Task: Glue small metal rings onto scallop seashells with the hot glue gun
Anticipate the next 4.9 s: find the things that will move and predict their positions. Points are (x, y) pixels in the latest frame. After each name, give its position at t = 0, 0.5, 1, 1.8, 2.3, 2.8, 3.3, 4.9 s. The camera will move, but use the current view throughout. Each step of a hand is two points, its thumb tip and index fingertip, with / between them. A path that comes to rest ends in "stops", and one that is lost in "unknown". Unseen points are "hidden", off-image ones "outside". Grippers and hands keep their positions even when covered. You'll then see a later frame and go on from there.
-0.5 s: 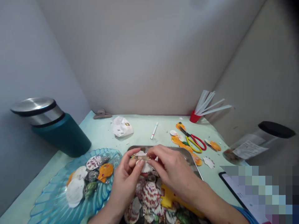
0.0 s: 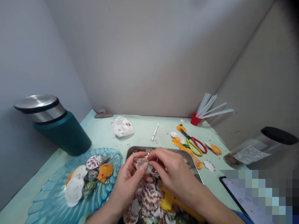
white scallop shell with pink speckles: (144, 166) (146, 168) (146, 172) (147, 170) (147, 174) (147, 165) (143, 162) (143, 178)
left hand: (149, 162)/(147, 155) (147, 159)/(151, 167) (146, 162)/(150, 184) (145, 161)/(152, 177) (147, 163)/(155, 174) (146, 161)/(141, 148) (148, 166)/(136, 147) (142, 162)/(140, 155)
right hand: (153, 160)/(149, 165) (153, 161)/(147, 164) (152, 164)/(145, 167) (153, 164)/(148, 165) (150, 165)/(145, 161) (154, 159)/(147, 153) (150, 163)/(149, 165) (149, 170)/(150, 178)

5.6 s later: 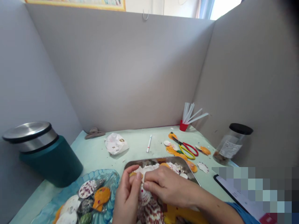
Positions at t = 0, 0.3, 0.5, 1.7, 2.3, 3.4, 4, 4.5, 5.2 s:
white scallop shell with pink speckles: (144, 195) (143, 200) (144, 202) (145, 194) (145, 201) (145, 201) (145, 189) (139, 183) (137, 184)
left hand: (141, 172)/(138, 168) (141, 174)/(139, 168) (141, 174)/(139, 168) (140, 175)/(137, 166) (141, 179)/(140, 168) (141, 177)/(140, 166) (142, 181)/(138, 167) (138, 178)/(135, 165) (136, 178)/(133, 166)
right hand: (146, 185)/(153, 197) (143, 186)/(147, 197) (144, 186)/(146, 199) (143, 178)/(154, 189) (143, 183)/(155, 196) (143, 181)/(154, 195) (144, 175)/(155, 187) (143, 175)/(153, 184) (145, 180)/(153, 193)

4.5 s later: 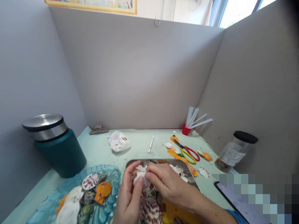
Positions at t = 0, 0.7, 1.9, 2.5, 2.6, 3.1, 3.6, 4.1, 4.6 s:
white scallop shell with pink speckles: (141, 179) (139, 180) (141, 178) (146, 181) (146, 181) (148, 187) (143, 177) stops
left hand: (140, 174)/(137, 163) (138, 174)/(136, 163) (141, 172)/(136, 160) (143, 171)/(135, 163) (144, 171)/(136, 163) (144, 173)/(137, 167) (148, 177)/(139, 162) (141, 171)/(136, 158) (142, 169)/(137, 160)
right hand: (145, 173)/(154, 182) (147, 178)/(154, 190) (148, 176)/(152, 185) (149, 177)/(153, 182) (149, 177)/(153, 184) (150, 179)/(155, 188) (150, 170)/(153, 178) (151, 169)/(148, 171) (151, 172)/(147, 172)

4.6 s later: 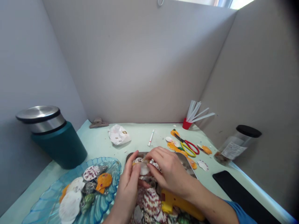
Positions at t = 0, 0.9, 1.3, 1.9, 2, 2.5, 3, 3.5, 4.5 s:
white scallop shell with pink speckles: (143, 169) (145, 173) (145, 175) (145, 173) (144, 172) (142, 174) (142, 174) (147, 168) (144, 168)
left hand: (142, 162)/(137, 153) (146, 164)/(150, 172) (146, 166)/(150, 177) (144, 162)/(150, 161) (142, 161)/(147, 158) (146, 164)/(146, 157) (144, 163)/(144, 156) (144, 166)/(148, 154) (144, 163)/(138, 154)
right hand: (151, 165)/(147, 165) (150, 165)/(145, 165) (149, 168)/(142, 168) (150, 165)/(145, 164) (150, 163)/(148, 164) (149, 164)/(156, 174) (148, 168)/(152, 171) (151, 159)/(146, 158) (149, 164)/(148, 171)

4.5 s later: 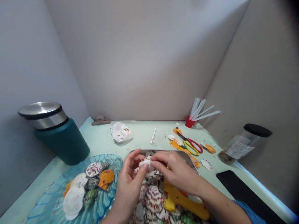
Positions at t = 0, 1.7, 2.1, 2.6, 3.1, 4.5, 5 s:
white scallop shell with pink speckles: (146, 166) (97, 197) stops
yellow hot glue gun: (178, 198) (178, 198) (178, 198) (177, 193) (193, 167) (191, 166) (194, 168)
left hand: (147, 161)/(140, 152) outside (138, 169)/(148, 157) (134, 179)/(142, 161) (147, 171)/(143, 147) (137, 208)/(154, 189) unknown
right hand: (152, 162)/(151, 170) (123, 165)/(119, 165) (179, 184)/(174, 180) (183, 204)/(176, 187) (186, 176)/(179, 170) (183, 177)/(179, 171) (182, 178)/(178, 171)

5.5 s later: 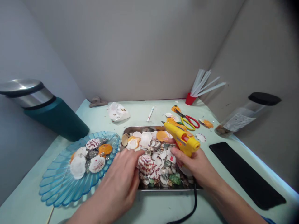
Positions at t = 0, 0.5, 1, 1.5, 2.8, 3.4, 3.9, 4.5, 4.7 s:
yellow hot glue gun: (183, 139) (183, 140) (183, 141) (178, 140) (171, 135) (168, 139) stops
white scallop shell: hidden hidden hidden hidden (140, 151) (143, 157) (141, 156) (140, 154) (141, 154)
left hand: (134, 171)/(145, 156) (140, 176)/(153, 167) (142, 174)/(153, 169) (138, 159)/(147, 151) (150, 147)/(150, 145) (150, 149)/(150, 143) (147, 148)/(147, 143) (147, 148)/(147, 148) (148, 150)/(147, 148)
right hand: (170, 148)/(169, 143) (170, 147)/(168, 142) (170, 147)/(168, 141) (167, 150)/(167, 143) (155, 143)/(157, 138) (150, 147)/(154, 141) (150, 146)/(153, 142) (152, 149)/(155, 141) (152, 149)/(154, 143)

